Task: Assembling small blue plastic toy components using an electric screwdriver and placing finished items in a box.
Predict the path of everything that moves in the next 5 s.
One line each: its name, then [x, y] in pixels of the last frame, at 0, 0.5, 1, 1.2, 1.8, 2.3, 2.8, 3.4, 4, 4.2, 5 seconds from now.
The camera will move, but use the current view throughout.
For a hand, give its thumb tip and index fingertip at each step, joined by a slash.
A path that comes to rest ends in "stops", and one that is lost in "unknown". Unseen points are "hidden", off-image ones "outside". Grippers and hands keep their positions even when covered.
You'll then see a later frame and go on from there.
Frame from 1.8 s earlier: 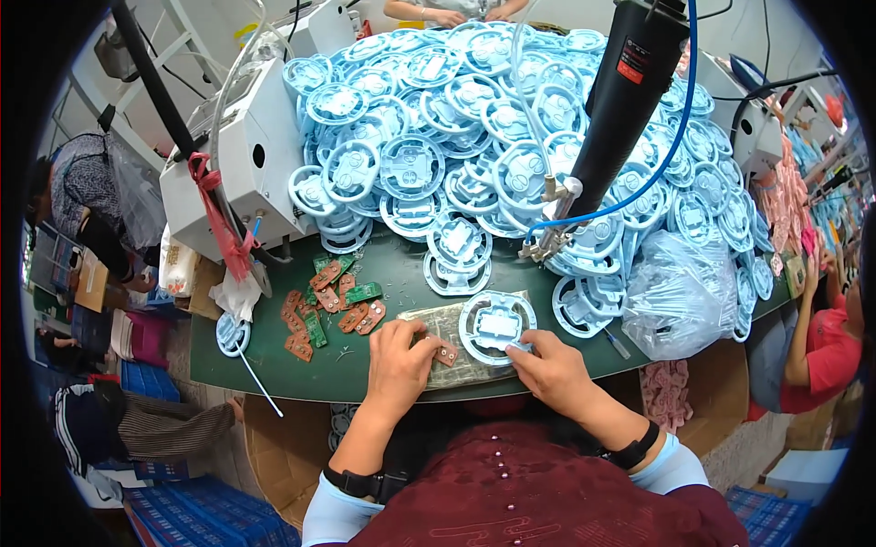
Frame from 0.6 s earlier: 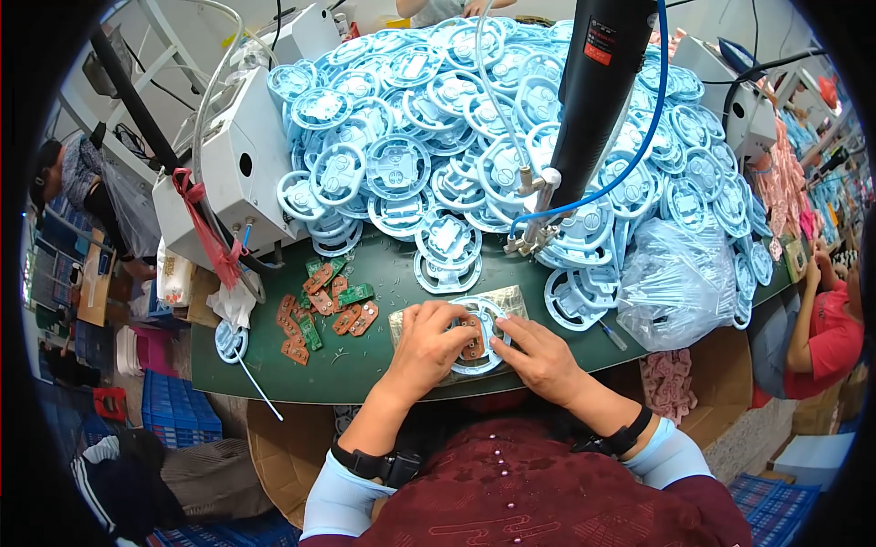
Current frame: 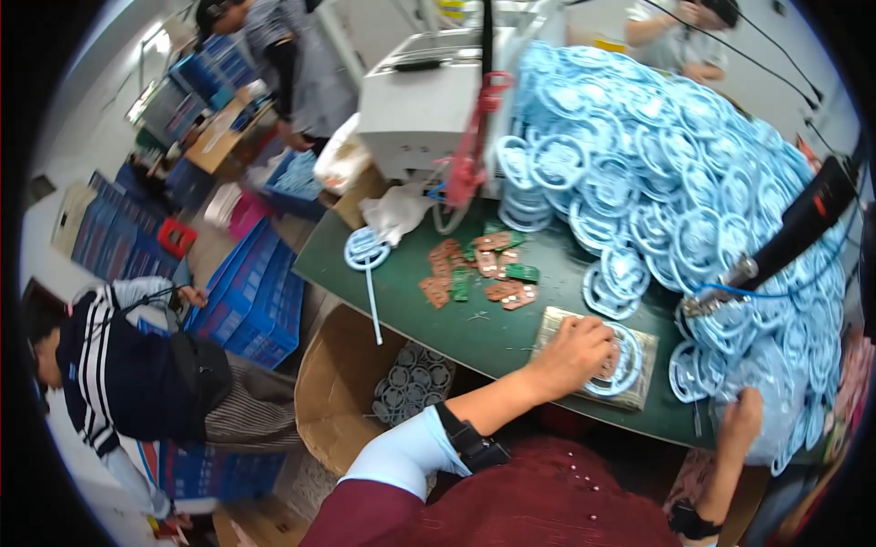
small brown circuit board: [606, 360] [611, 360] [600, 357] [594, 360] [591, 359] [591, 359] [592, 360] [592, 360] [589, 368] [590, 367] hidden
thin blue plastic stick: hidden hidden [667, 398] [656, 391] [646, 383] [642, 375] [639, 378] [650, 377] stops
black electric screwdriver: [794, 230] [794, 230] [794, 230] [794, 230] [794, 230] [794, 230] [794, 230] [801, 205] [768, 233] [765, 228] [783, 233]
left hand: [602, 360]/[610, 353] [608, 393]/[612, 354] [596, 394]/[599, 353] [591, 398]/[592, 355] [588, 397]/[591, 354] [587, 398]/[593, 353] [587, 399]/[593, 355] [585, 400]/[591, 355] [582, 401]/[593, 347] [585, 399]/[597, 344] [599, 395]/[605, 349]
right hand: [737, 408]/[739, 397] [754, 406]/[757, 397] [651, 395]/[653, 386] [637, 385]/[638, 377] [635, 382]/[634, 374] [633, 378]/[633, 369] [627, 379]/[630, 372] [751, 245]/[759, 201] [688, 267]/[712, 207] [683, 266]/[708, 213] [756, 226]/[767, 174]

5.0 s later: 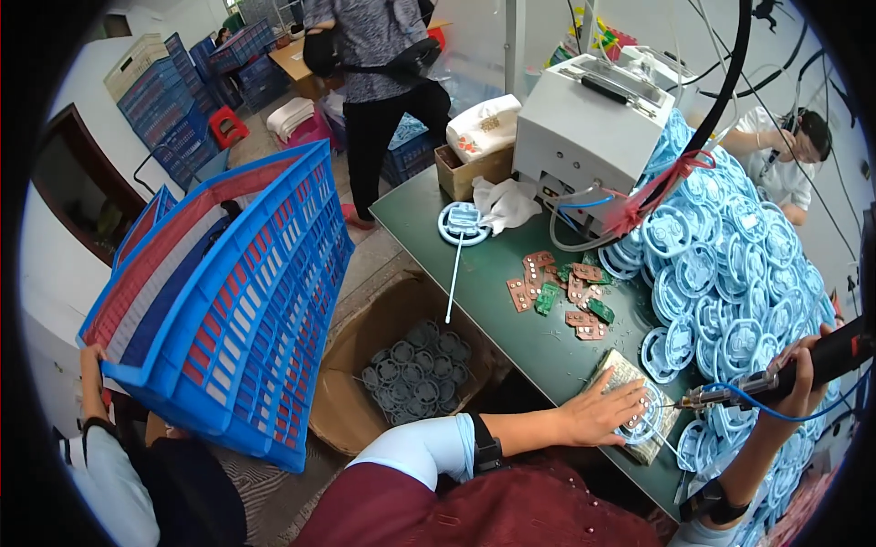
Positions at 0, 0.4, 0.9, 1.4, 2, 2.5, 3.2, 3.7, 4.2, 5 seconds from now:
black electric screwdriver: [817, 364] [823, 360] [810, 348] [822, 385] [833, 399] [822, 359] [817, 364] [812, 361] [811, 390] [805, 405]
cardboard box of toy wheels: [400, 366] [400, 366] [400, 366] [412, 404] [350, 406] [352, 394] [359, 386] [370, 384] [382, 383] [378, 376]
left hand: [619, 443]/[643, 406] [621, 452]/[648, 411] [607, 441]/[626, 411] [385, 438]/[376, 406] [339, 505]/[326, 480] [346, 428]/[323, 406] [413, 431]/[416, 423] [424, 440]/[430, 435] [388, 491]/[384, 457] [367, 422]/[365, 420]
right hand: [802, 352]/[821, 321] [797, 349]/[815, 320] [775, 340]/[800, 311] [807, 378]/[824, 346] [813, 390]/[831, 360] [783, 347]/[809, 318] [786, 348]/[810, 316] [778, 345]/[804, 314] [807, 372]/[817, 342] [801, 389]/[814, 360]

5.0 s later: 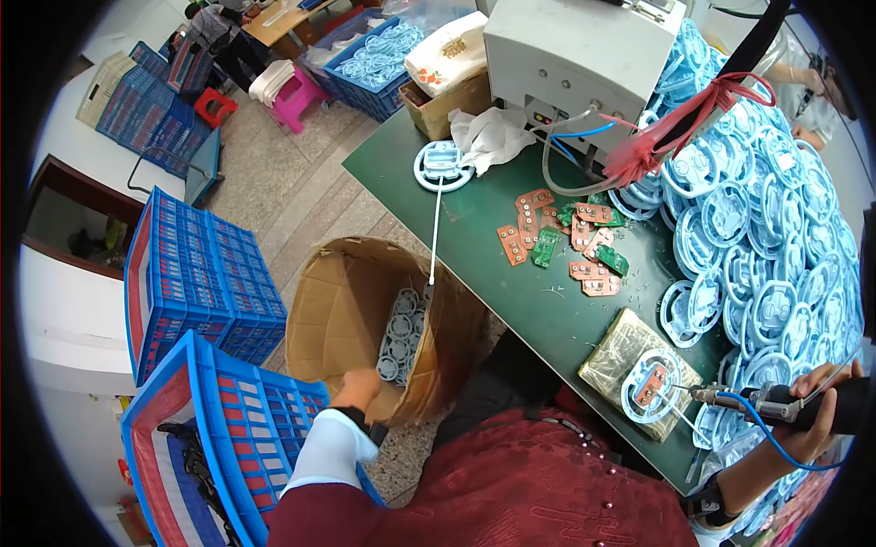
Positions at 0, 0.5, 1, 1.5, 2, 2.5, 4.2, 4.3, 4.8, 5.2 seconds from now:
black electric screwdriver: [828, 408] [836, 396] [837, 384] [840, 384] hidden [850, 373] [837, 428] hidden hidden [837, 418]
cardboard box of toy wheels: [383, 331] [383, 347] [386, 345] [384, 347] [432, 358] stops
left hand: [376, 384]/[374, 381] [452, 381]/[459, 361] [260, 386]/[250, 379] [305, 345]/[299, 339] [605, 409]/[631, 387] [608, 414]/[636, 388] [618, 409]/[636, 382] stops
right hand: [829, 396]/[847, 357] [830, 384]/[847, 342] [828, 380]/[845, 341] [842, 373]/[856, 329] [825, 373]/[856, 335] [813, 352]/[843, 316] [787, 411]/[832, 368] [795, 413]/[837, 368] [789, 410]/[833, 372] [786, 397]/[825, 369]

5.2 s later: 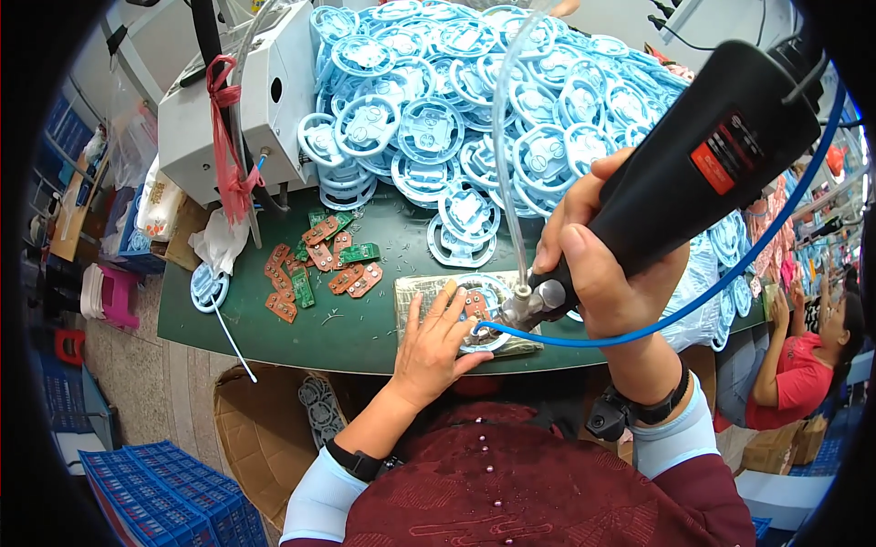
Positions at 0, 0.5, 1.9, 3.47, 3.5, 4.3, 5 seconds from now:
blue toy steering wheel base half: [476, 315] [482, 315] [494, 332] [513, 317] stops
small brown circuit board: [475, 312] [479, 315] [492, 330] hidden hidden hidden hidden
black electric screwdriver: [677, 178] [744, 133] [688, 150] [656, 157] [655, 157] [653, 147] [657, 149]
blue toy steering wheel cover half: [430, 131] [430, 131] [431, 135] [524, 312] stops
left hand: [486, 357]/[473, 321] [477, 356]/[472, 320] [417, 157]/[387, 164] [477, 355]/[483, 278] [476, 355]/[480, 280] [463, 358]/[488, 278] [459, 360]/[486, 284]
right hand: [562, 229]/[593, 156] [650, 166]/[675, 96] [635, 174]/[667, 144] [596, 224]/[617, 171] [597, 225]/[618, 173] [597, 220]/[624, 167] [596, 222]/[627, 171]

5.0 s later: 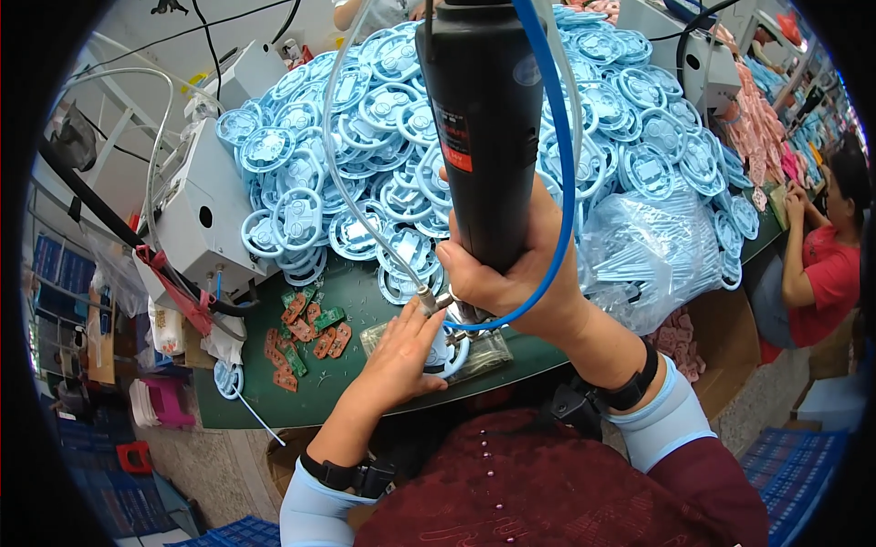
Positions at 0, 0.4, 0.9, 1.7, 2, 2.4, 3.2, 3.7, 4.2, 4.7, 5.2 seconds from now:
blue toy steering wheel base half: [438, 347] [437, 347] [437, 346] [430, 349] [431, 349] [431, 350] [432, 350] [431, 354] [417, 352] [422, 367] [405, 366]
thin blue plastic stick: hidden hidden hidden hidden hidden hidden hidden hidden hidden [482, 339] [455, 296]
black electric screwdriver: [486, 137] [472, 142] [470, 143] [481, 112] [439, 142] [430, 150] [412, 146] [411, 149] [397, 145] [526, 69] [591, 72]
blue toy steering wheel cover half: [438, 343] [436, 344] [435, 343] [429, 345] [428, 345] [427, 347] [427, 348] [426, 352] [418, 350] [443, 332] [433, 327]
left hand: [439, 387]/[441, 311] [437, 387]/[439, 311] [437, 389]/[437, 313] [441, 382]/[420, 313] [442, 384]/[423, 319] [441, 385]/[418, 321] [441, 387]/[417, 321] [438, 393]/[419, 326] [430, 390]/[411, 325] [474, 364]/[448, 308] [439, 316]/[430, 306]
right hand: [440, 255]/[458, 182] [436, 256]/[453, 179] [436, 255]/[453, 177] [419, 236]/[444, 156] [411, 254]/[428, 170] [414, 253]/[431, 170] [405, 259]/[425, 178] [403, 266]/[425, 182] [386, 256]/[398, 170] [464, 128]/[469, 57] [534, 120]/[530, 51]

